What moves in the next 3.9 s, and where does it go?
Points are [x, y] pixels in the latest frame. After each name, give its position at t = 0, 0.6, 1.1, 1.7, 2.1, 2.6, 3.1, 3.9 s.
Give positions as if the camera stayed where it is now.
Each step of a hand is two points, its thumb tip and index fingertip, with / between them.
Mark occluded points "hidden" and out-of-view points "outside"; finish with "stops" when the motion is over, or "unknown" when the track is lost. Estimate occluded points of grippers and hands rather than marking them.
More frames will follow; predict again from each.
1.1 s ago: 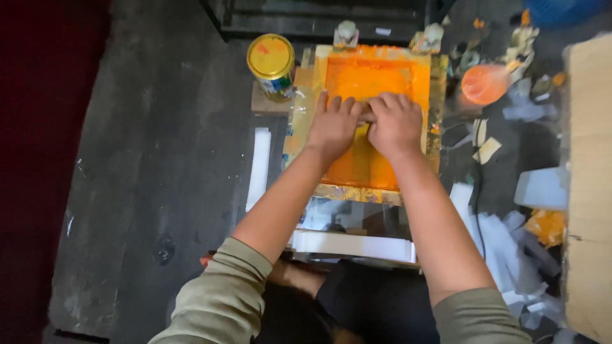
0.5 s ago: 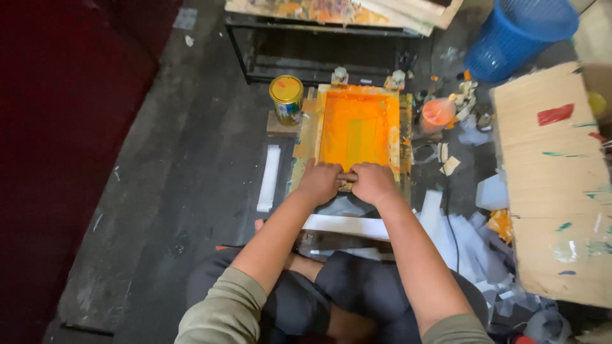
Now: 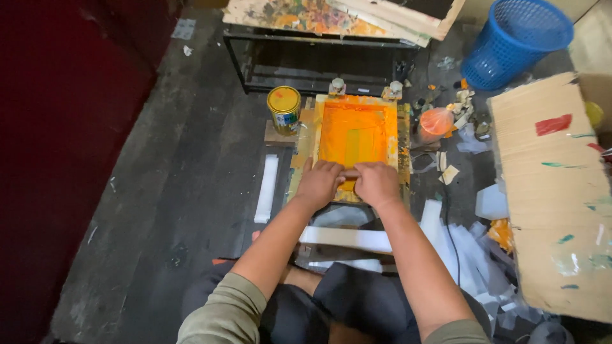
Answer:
wooden squeegee: [350, 174] [350, 159] [350, 193] [352, 148] [349, 182] [354, 159] [346, 186] [348, 183]
left hand: [343, 177]/[343, 170] [345, 163]/[343, 153] [343, 197]/[341, 190] [343, 152]/[349, 142] [340, 190]/[344, 176] [342, 164]/[347, 156] [337, 189]/[341, 179] [341, 187]/[341, 185]
right hand: [362, 177]/[356, 173] [361, 166]/[357, 150] [359, 199]/[358, 200] [360, 155]/[355, 142] [359, 187]/[352, 173] [363, 164]/[362, 163] [357, 192]/[350, 181] [361, 186]/[353, 177]

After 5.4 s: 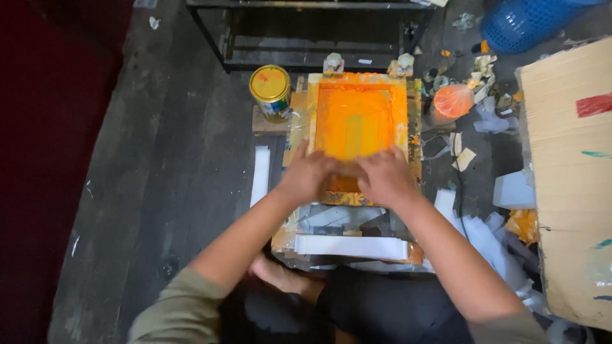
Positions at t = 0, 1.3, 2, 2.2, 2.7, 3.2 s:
wooden squeegee: [349, 170] [357, 204] [399, 191] [398, 192] [399, 187] [422, 163]
wooden screen-printing frame with orange ink: [357, 136] [357, 136] [357, 136] [357, 136] [358, 135] [357, 123]
left hand: [335, 174]/[340, 168] [348, 215]/[349, 199] [316, 215]/[317, 192] [317, 209]/[317, 190] [319, 200]/[316, 187] [285, 194]/[281, 179]
right hand: [359, 179]/[357, 160] [376, 208]/[364, 192] [404, 213]/[400, 192] [399, 214]/[400, 184] [384, 208]/[395, 172] [390, 179]/[418, 165]

